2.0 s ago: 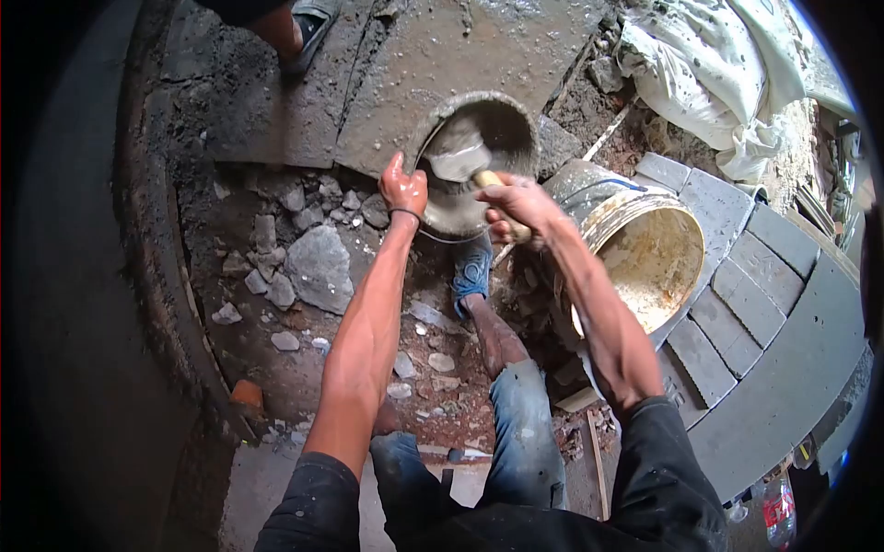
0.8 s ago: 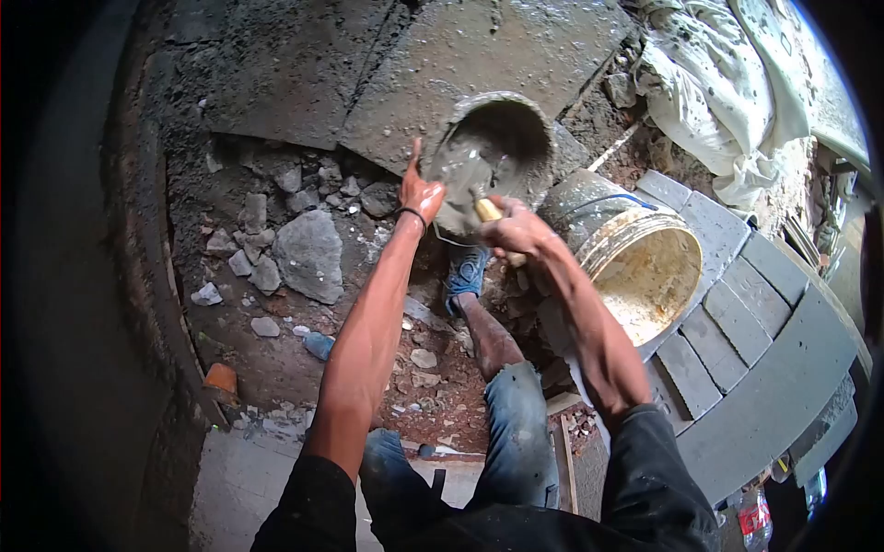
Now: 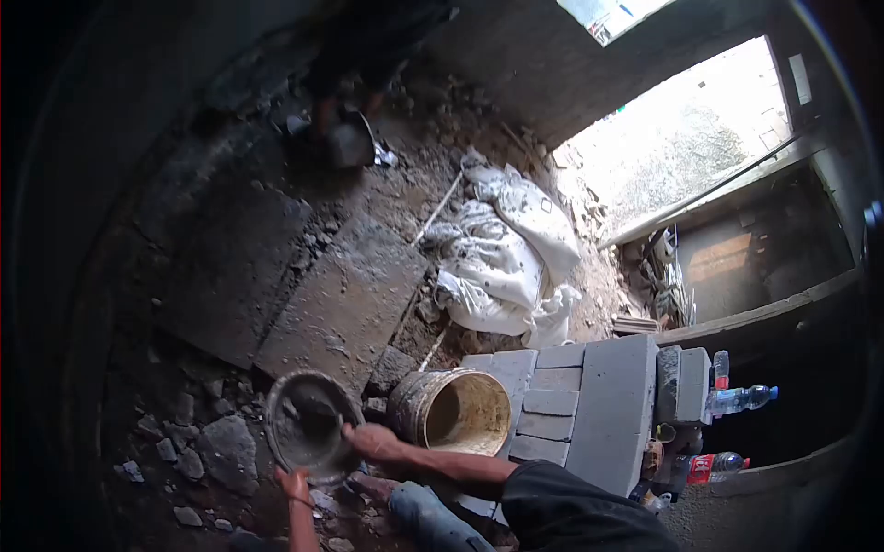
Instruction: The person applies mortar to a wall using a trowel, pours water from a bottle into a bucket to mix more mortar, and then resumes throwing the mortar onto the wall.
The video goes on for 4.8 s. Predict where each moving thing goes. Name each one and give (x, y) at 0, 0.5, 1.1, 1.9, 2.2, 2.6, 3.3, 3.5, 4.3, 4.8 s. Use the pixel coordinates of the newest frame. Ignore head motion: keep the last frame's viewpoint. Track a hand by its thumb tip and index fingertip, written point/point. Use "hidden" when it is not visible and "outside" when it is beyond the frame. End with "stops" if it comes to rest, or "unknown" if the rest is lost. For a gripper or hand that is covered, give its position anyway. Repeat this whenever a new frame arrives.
dark mortar bucket: (312, 425) (237, 548) hidden hidden hidden hidden hidden hidden hidden hidden
wooden-handled trowel: (326, 420) outside hidden hidden hidden hidden hidden hidden hidden hidden
left hand: (304, 468)/(279, 450) outside unknown
right hand: (357, 431)/(348, 419) outside unknown

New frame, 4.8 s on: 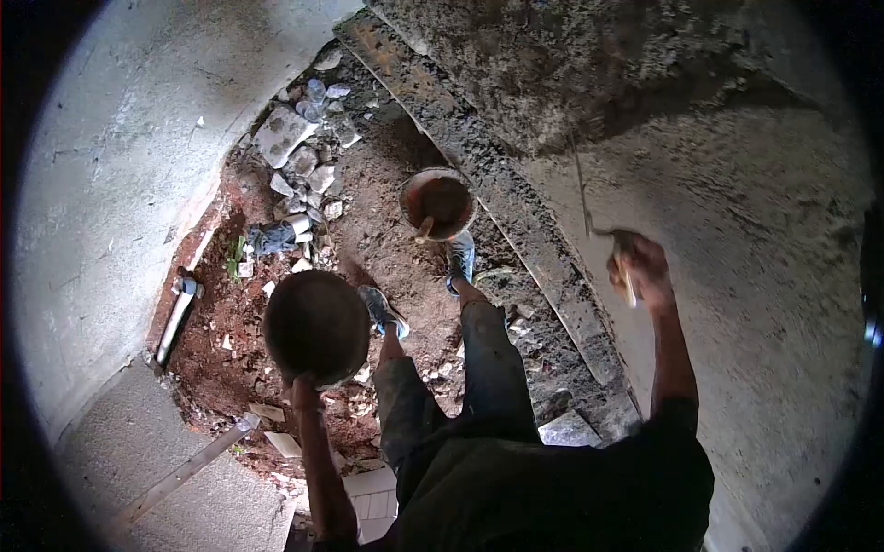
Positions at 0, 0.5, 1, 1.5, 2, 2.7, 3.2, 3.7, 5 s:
dark mortar bucket: (316, 327) (388, 267) (315, 293) (281, 359) (368, 267) (293, 306) (267, 369) (350, 268) (238, 346)
wooden-handled trowel: (587, 221) (450, 229) (325, 305) (402, 250) (500, 264) (294, 335) (371, 260) (526, 229) (267, 385)
left hand: (311, 371)/(297, 357) (364, 297)/(357, 272) (298, 342)/(288, 319) (278, 394)/(274, 386) (336, 316)/(337, 309) (278, 354)/(272, 333) (268, 402)/(267, 395) (313, 312)/(315, 301) (233, 392)/(233, 385)
right hand: (621, 247)/(609, 231) (498, 260)/(485, 240) (379, 336)/(366, 316) (463, 257)/(454, 257) (554, 345)/(569, 303) (348, 370)/(344, 339) (461, 283)/(447, 271) (613, 332)/(624, 283) (357, 418)/(346, 381)

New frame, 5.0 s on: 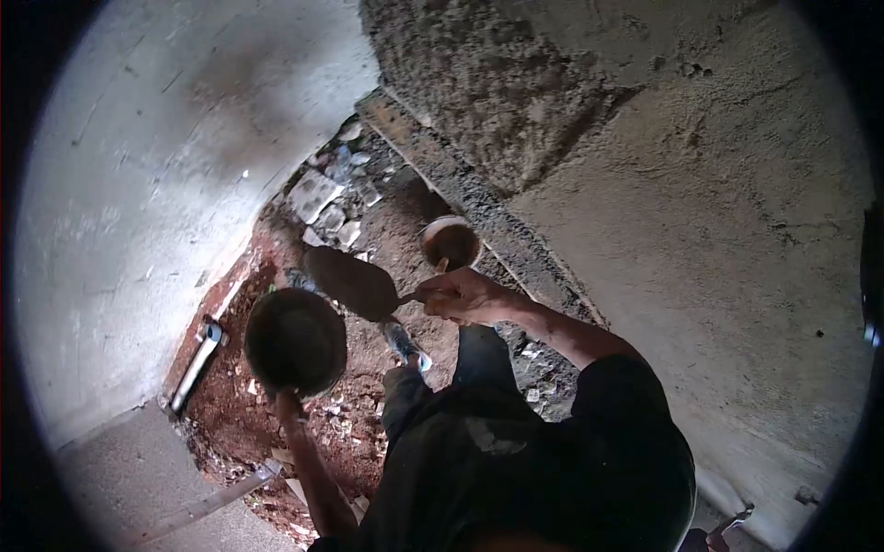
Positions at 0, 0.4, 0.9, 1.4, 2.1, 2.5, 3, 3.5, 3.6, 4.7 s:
dark mortar bucket: (296, 342) (331, 317) (387, 273) (354, 339) (342, 336) (335, 356) (331, 374) (354, 329) (355, 318) (306, 401)
wooden-handled trowel: (370, 291) (649, 150) (511, 197) (567, 194) (676, 137) (453, 268) (434, 286) (421, 298) (410, 282) (344, 301)
left hand: (286, 383)/(286, 378) (324, 353)/(311, 345) (361, 321)/(343, 302) (341, 372)/(326, 362) (328, 373)/(315, 359) (323, 389)/(309, 373) (328, 410)/(310, 401) (334, 360)/(326, 345) (334, 353)/(323, 333) (322, 441)/(316, 435)
right hand: (435, 302)/(424, 288) (686, 198)/(664, 181) (535, 232)/(539, 220) (591, 213)/(591, 213) (718, 181)/(717, 169) (529, 309)/(514, 285) (571, 210)/(555, 206) (482, 308)/(470, 292) (461, 291)/(446, 280) (395, 307)/(381, 294)

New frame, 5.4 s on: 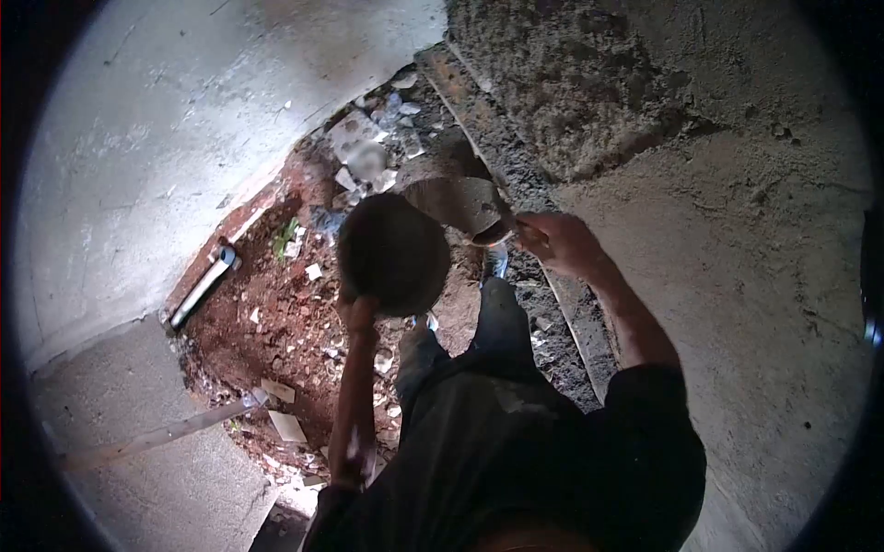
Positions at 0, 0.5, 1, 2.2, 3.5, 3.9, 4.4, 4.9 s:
dark mortar bucket: (394, 255) (393, 224) (312, 305) (407, 227) (388, 233) (404, 205) (350, 250) (280, 311)
wooden-handled trowel: (472, 208) (413, 244) (370, 249) (435, 242) (570, 144) (462, 168) (351, 270) (344, 215)
left hand: (370, 294)/(358, 271) (360, 253)/(354, 226) (300, 346)/(296, 334) (376, 244)/(372, 206) (361, 264)/(353, 254) (379, 228)/(371, 190) (308, 279)/(306, 249) (272, 343)/(271, 339)
right hand: (529, 237)/(523, 213) (450, 264)/(448, 253) (427, 264)/(423, 255) (471, 264)/(469, 251) (608, 207)/(601, 193) (515, 206)/(516, 189) (391, 288)/(393, 273) (407, 239)/(400, 223)

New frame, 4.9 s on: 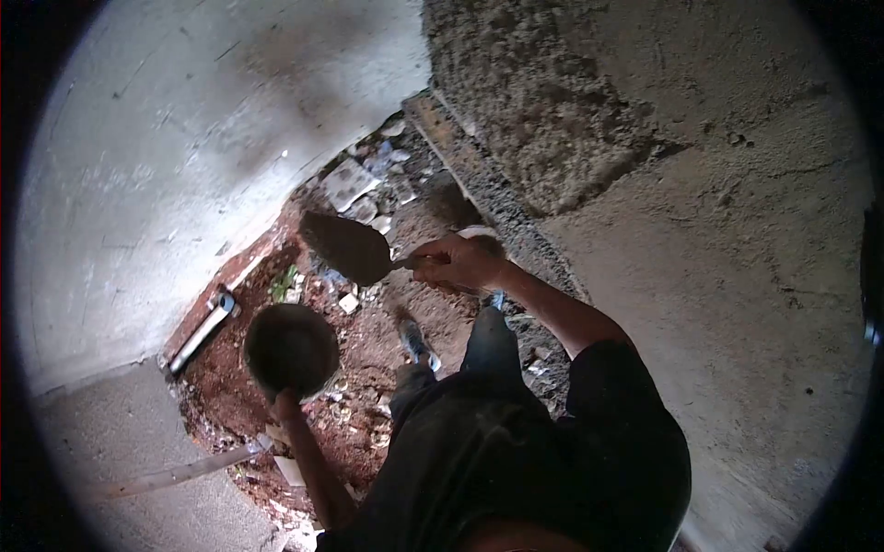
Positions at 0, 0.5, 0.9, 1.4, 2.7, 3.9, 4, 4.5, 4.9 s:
dark mortar bucket: (291, 352) (355, 288) (421, 235) (387, 269) (361, 295) (379, 285) (371, 288) (292, 324) (296, 397)
wooden-handled trowel: (365, 255) (604, 185) (458, 207) (396, 292) (578, 150) (392, 304) (373, 316) (309, 297) (434, 191)
left hand: (286, 384)/(283, 379) (338, 320)/(330, 309) (388, 256)/(380, 234) (346, 285)/(342, 255) (354, 331)/(340, 322) (340, 291)/(338, 264) (330, 305)/(326, 275) (286, 367)/(286, 364) (303, 426)/(299, 422)
right hand: (423, 274)/(413, 261) (647, 226)/(627, 220) (508, 239)/(503, 220) (423, 303)/(423, 293) (617, 194)/(601, 180) (417, 316)/(417, 307) (399, 332)/(398, 318) (362, 324)/(358, 301) (479, 201)/(472, 207)

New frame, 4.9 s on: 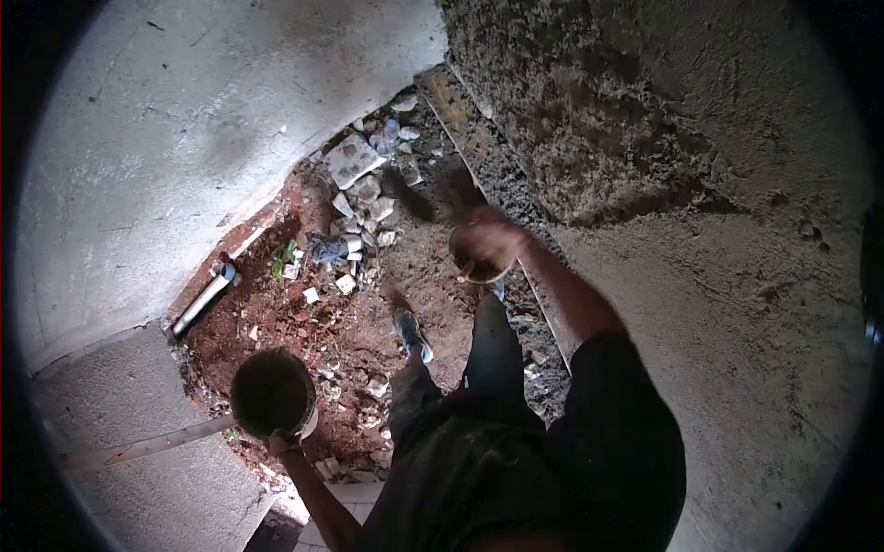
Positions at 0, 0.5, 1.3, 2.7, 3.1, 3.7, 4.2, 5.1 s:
dark mortar bucket: (274, 395) (343, 270) (301, 284) (318, 329) (283, 307) (272, 402) (335, 315) (339, 327)
wooden-handled trowel: (417, 204) (471, 231) (314, 297) (344, 328) (281, 356) (317, 409) (531, 282) (349, 343)
left hand: (278, 424)/(276, 418) (324, 307)/(317, 297) (261, 320)/(253, 291) (281, 348)/(277, 322) (268, 355)/(258, 333) (275, 422)/(274, 416) (331, 355)/(319, 343) (304, 352)/(294, 321)
right hand: (468, 222)/(461, 225) (516, 281)/(515, 265) (346, 340)/(344, 319) (375, 342)/(375, 331) (315, 395)/(326, 364) (385, 403)/(366, 380) (569, 338)/(565, 309) (384, 368)/(392, 357)

